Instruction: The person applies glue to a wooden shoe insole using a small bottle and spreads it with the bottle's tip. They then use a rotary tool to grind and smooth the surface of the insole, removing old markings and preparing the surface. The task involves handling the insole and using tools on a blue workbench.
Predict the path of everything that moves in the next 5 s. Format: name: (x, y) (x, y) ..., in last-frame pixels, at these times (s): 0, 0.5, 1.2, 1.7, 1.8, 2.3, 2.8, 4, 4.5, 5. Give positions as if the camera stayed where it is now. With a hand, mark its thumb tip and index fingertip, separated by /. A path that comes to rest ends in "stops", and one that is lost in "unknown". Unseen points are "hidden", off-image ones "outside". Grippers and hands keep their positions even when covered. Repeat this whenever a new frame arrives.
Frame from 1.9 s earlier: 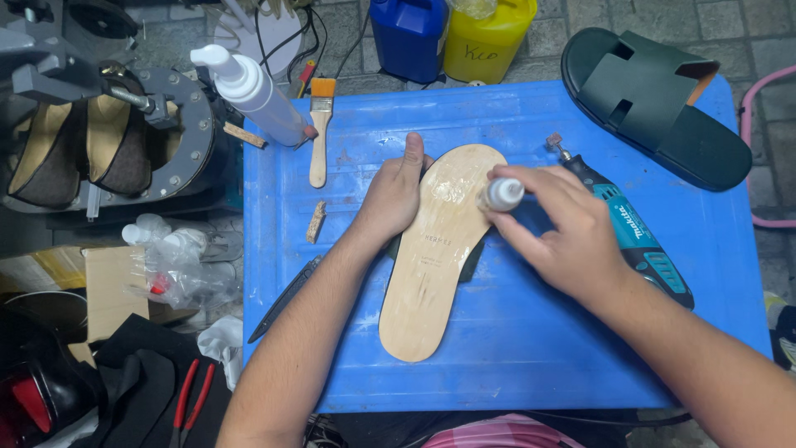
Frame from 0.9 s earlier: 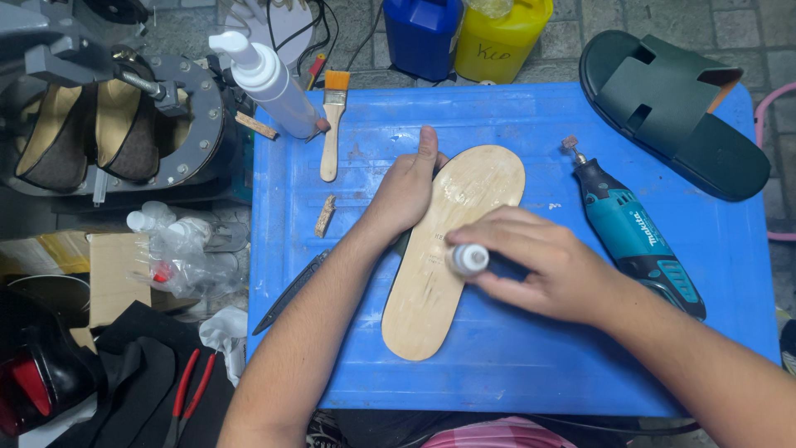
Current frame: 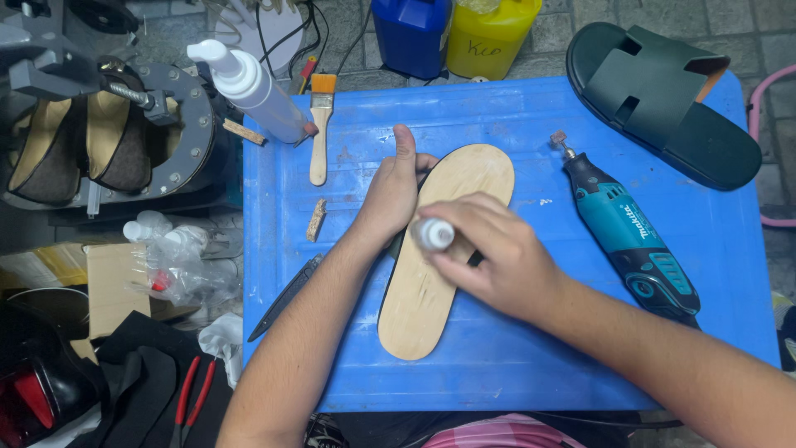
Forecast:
green slide sandal with clean tan sole: (435, 255) (439, 249) (439, 248) (435, 248) (436, 249) (439, 237) (439, 238) (438, 238) (434, 245) (430, 250)
small glue bottle: (433, 234) (504, 172) (477, 206) (449, 259) (463, 235) (421, 328) (435, 291) (410, 280) (538, 209) (508, 138)
right hand: (434, 257)/(427, 213) (494, 193)/(501, 152) (469, 222)/(474, 183) (465, 283)/(441, 244) (473, 257)/(454, 215) (437, 339)/(407, 304) (456, 307)/(420, 269) (427, 294)/(404, 262) (535, 236)/(543, 185) (498, 164)/(518, 115)

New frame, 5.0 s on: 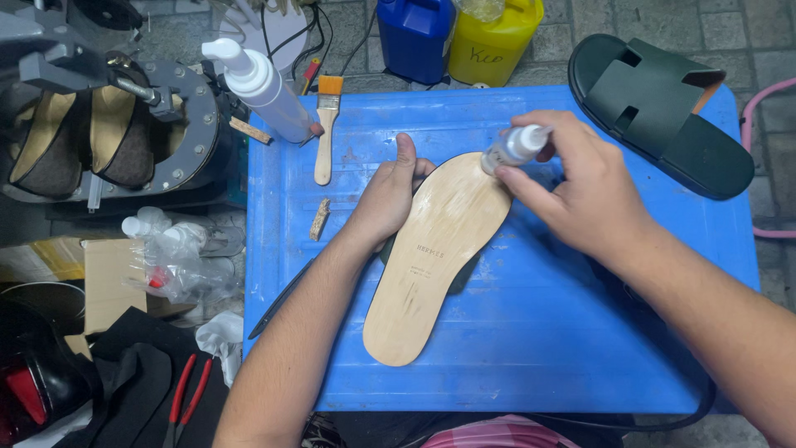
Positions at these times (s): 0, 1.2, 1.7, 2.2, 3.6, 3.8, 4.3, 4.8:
green slide sandal with clean tan sole: (430, 255) (434, 258) (439, 252) (432, 226) (536, 259) (548, 249) (531, 238) (541, 244)
small glue bottle: (515, 147) (446, 208) (443, 276) (534, 162) (535, 169) stops
left hand: (406, 136)/(445, 188) (381, 131)/(458, 184) (375, 131)/(454, 180) (331, 125)/(429, 148) (353, 260)/(442, 217) (339, 263)/(443, 225) (449, 309)/(406, 217) (449, 311)/(397, 214)
right hand: (502, 172)/(523, 124) (442, 226)/(443, 190) (448, 290)/(438, 249) (522, 182)/(545, 142) (495, 322)/(567, 214) (509, 313)/(575, 198) (506, 307)/(532, 210) (520, 315)/(562, 205)

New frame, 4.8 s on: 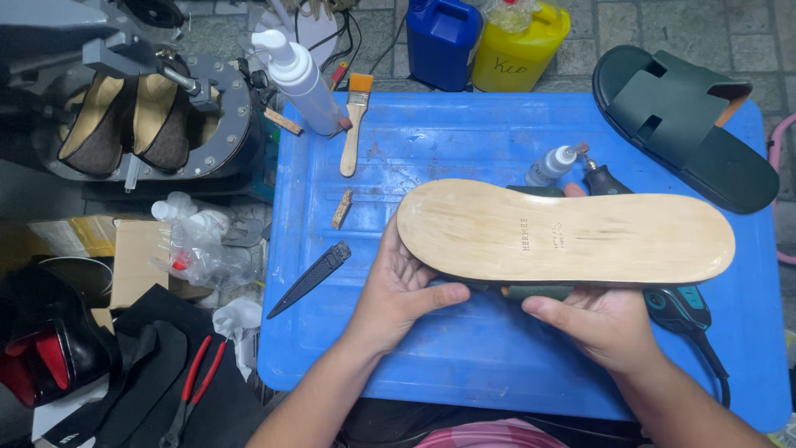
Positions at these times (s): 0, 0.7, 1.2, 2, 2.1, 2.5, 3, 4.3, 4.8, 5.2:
green slide sandal with clean tan sole: (560, 236) (355, 261) (48, 211) outside outside (10, 77) (37, 70) outside stops
green slide sandal with stained tan sole: (684, 128) (684, 128) (684, 128) (684, 128) (684, 128) (684, 128) (684, 128) (684, 128) (684, 128) (526, 126)
left hand: (465, 295)/(418, 200) (353, 354)/(257, 239) (241, 253)/(105, 223) (137, 177)/(29, 131) (134, 164)/(31, 120) (132, 135)/(31, 104) (138, 136)/(35, 97) (76, 204)/(8, 189) (111, 311)/(107, 331) (382, 282)/(369, 277)
right hand: (535, 305)/(583, 200) (408, 310)/(385, 241) (297, 278)/(270, 189) (401, 347)/(357, 280) (402, 350)/(360, 287) (409, 353)/(384, 294) (441, 305)/(414, 303) (480, 303)/(461, 262) (538, 264)/(529, 250) (550, 181)/(551, 132)

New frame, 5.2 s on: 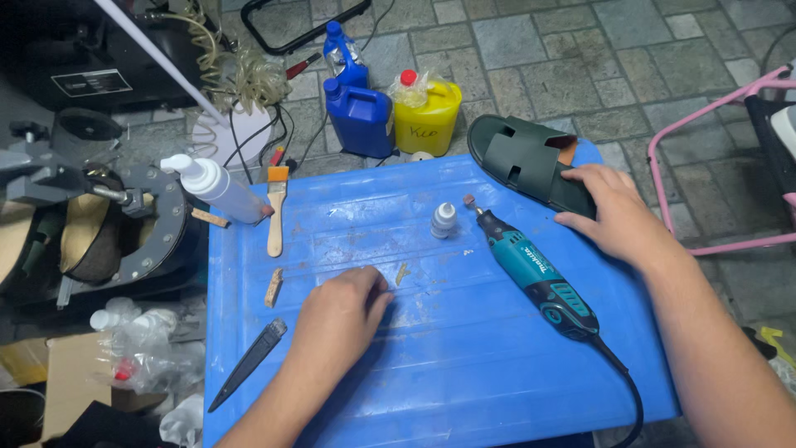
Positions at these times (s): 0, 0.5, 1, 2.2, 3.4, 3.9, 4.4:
green slide sandal with stained tan sole: (541, 168) (608, 154) (542, 280) (513, 330) (500, 307) (531, 299) (531, 299)
small glue bottle: (444, 220) (444, 220) hidden (606, 246) (731, 222) stops
teal Makita rotary tool: (532, 271) (532, 271) (532, 271) hidden (641, 309) (583, 277) (578, 286)
left hand: (389, 298)/(378, 291) (405, 259)/(401, 249) (419, 229)/(431, 205) (484, 276)/(479, 249) (499, 246)/(476, 209) (576, 369)/(574, 330) (602, 389)/(583, 342)
right hand: (558, 222)/(563, 177) (665, 190)/(591, 179) (593, 335)/(518, 294) (591, 262)/(603, 226) (620, 308)/(648, 260) (608, 240)/(569, 238) (607, 257)/(565, 248)

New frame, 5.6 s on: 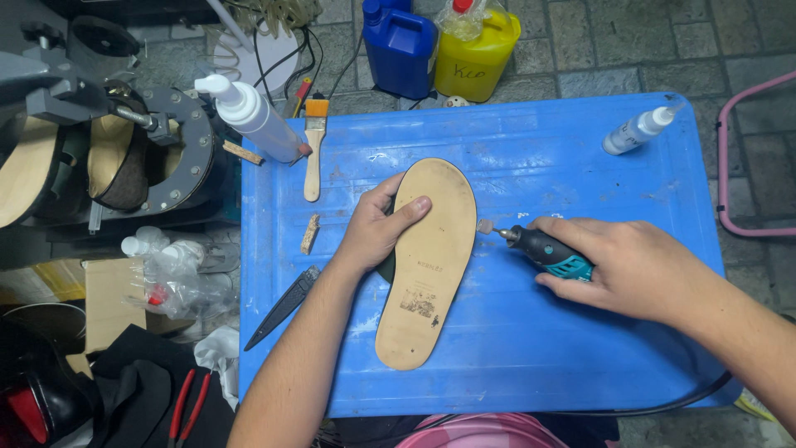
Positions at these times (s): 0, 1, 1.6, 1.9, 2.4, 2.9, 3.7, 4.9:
green slide sandal with stained tan sole: (427, 261) (419, 271) (409, 285) (409, 286) (410, 286) (410, 287) (408, 285) (415, 272)
teal Makita rotary tool: (566, 260) (560, 246) (548, 251) (550, 254) (555, 259) (552, 284) (550, 281) (548, 257)
left hand: (427, 202)/(432, 178) (431, 211)/(437, 192) (432, 225)/(439, 203) (431, 225)/(440, 204) (430, 226)/(437, 202) (431, 225)/(438, 203) (428, 224)/(437, 202) (419, 208)/(428, 190)
right hand: (535, 286)/(525, 226) (534, 269)/(524, 206) (527, 275)/(512, 216) (528, 278)/(514, 219) (528, 282)/(517, 220) (529, 309)/(512, 248) (522, 306)/(511, 246) (522, 283)/(511, 219)

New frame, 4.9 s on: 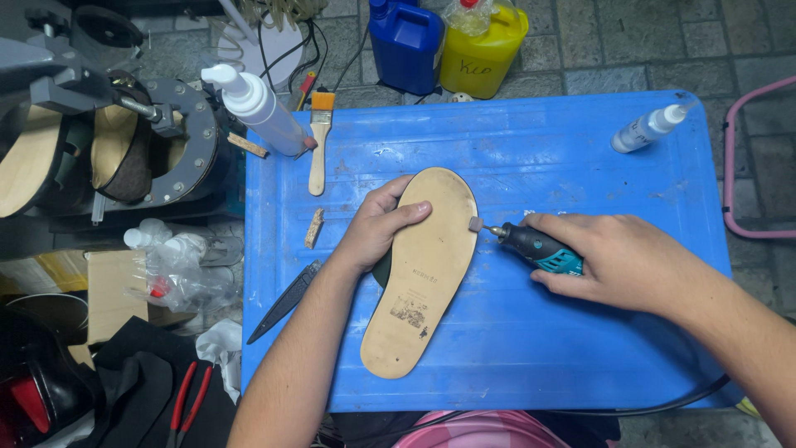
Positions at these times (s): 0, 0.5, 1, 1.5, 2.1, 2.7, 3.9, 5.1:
green slide sandal with stained tan sole: (424, 270) (423, 271) (423, 270) (424, 269) (425, 268) (426, 267) (426, 251) (427, 252)
teal Makita rotary tool: (558, 256) (555, 290) (555, 267) (549, 264) (548, 280) (548, 294) (537, 304) (550, 265)
left hand: (427, 206)/(437, 188) (427, 205)/(437, 189) (427, 205)/(436, 188) (427, 202)/(435, 187) (428, 202)/(435, 185) (431, 203)/(429, 163) (417, 186)/(411, 145) (416, 185)/(412, 145)
right hand: (531, 282)/(521, 218) (531, 314)/(510, 253) (531, 294)/(519, 234) (522, 288)/(518, 223) (523, 304)/(510, 243) (526, 321)/(505, 262) (519, 330)/(498, 271) (522, 290)/(516, 225)

